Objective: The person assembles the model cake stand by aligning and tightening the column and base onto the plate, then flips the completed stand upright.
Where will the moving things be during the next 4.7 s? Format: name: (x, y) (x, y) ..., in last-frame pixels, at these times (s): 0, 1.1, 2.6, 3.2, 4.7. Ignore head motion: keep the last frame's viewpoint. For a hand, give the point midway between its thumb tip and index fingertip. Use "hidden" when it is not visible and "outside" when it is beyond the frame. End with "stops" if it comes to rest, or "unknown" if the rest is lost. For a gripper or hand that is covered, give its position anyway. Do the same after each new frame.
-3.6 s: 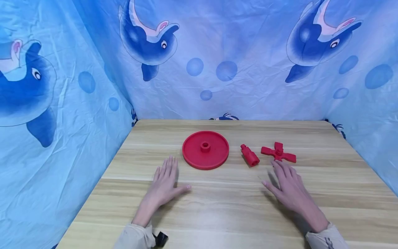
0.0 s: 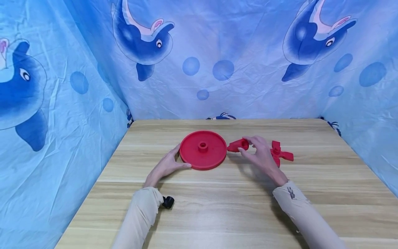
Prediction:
red cylindrical column: (239, 145) (209, 139) (205, 142) stops
right hand: (238, 145) (207, 136) (200, 134) stops

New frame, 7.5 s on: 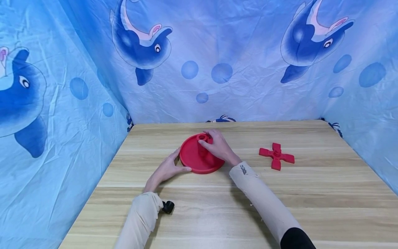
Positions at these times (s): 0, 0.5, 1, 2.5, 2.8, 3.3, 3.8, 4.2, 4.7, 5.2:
right hand: (197, 137) (197, 137) (197, 137) (197, 138) (197, 137) (197, 138) (197, 137) (196, 138) (197, 139) (205, 140)

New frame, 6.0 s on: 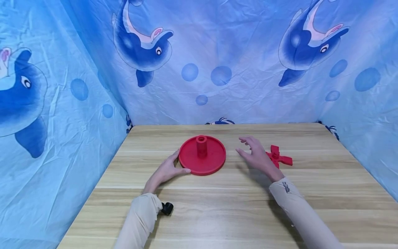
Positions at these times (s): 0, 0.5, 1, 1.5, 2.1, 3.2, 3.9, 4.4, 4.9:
red cross-shaped base: (275, 157) (275, 157) (275, 157) (275, 157) (275, 157) (274, 157) (262, 151) (249, 148) (239, 146)
right hand: (235, 145) (253, 149) (269, 153) (283, 157) (287, 162) (285, 162) (274, 156) (262, 151) (251, 149)

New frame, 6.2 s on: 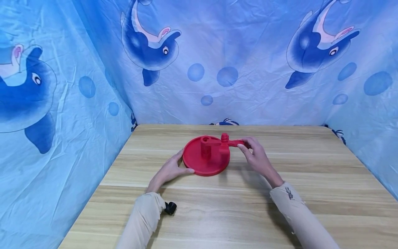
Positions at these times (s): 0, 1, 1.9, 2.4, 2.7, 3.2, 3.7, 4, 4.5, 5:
red cross-shaped base: (225, 143) (209, 140) (207, 136) stops
right hand: (235, 144) (220, 141) (213, 141) (210, 144) (209, 146) (215, 146) (214, 146) (212, 147) (216, 144) (217, 140)

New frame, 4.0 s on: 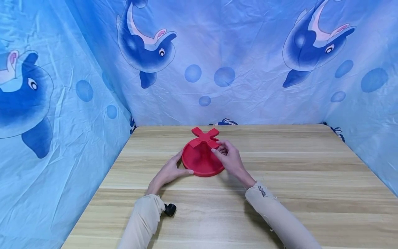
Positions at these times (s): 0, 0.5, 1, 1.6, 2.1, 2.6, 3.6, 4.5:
right hand: (210, 147) (214, 144) (215, 140) (213, 144) (212, 146) (211, 148) (215, 140) (214, 145)

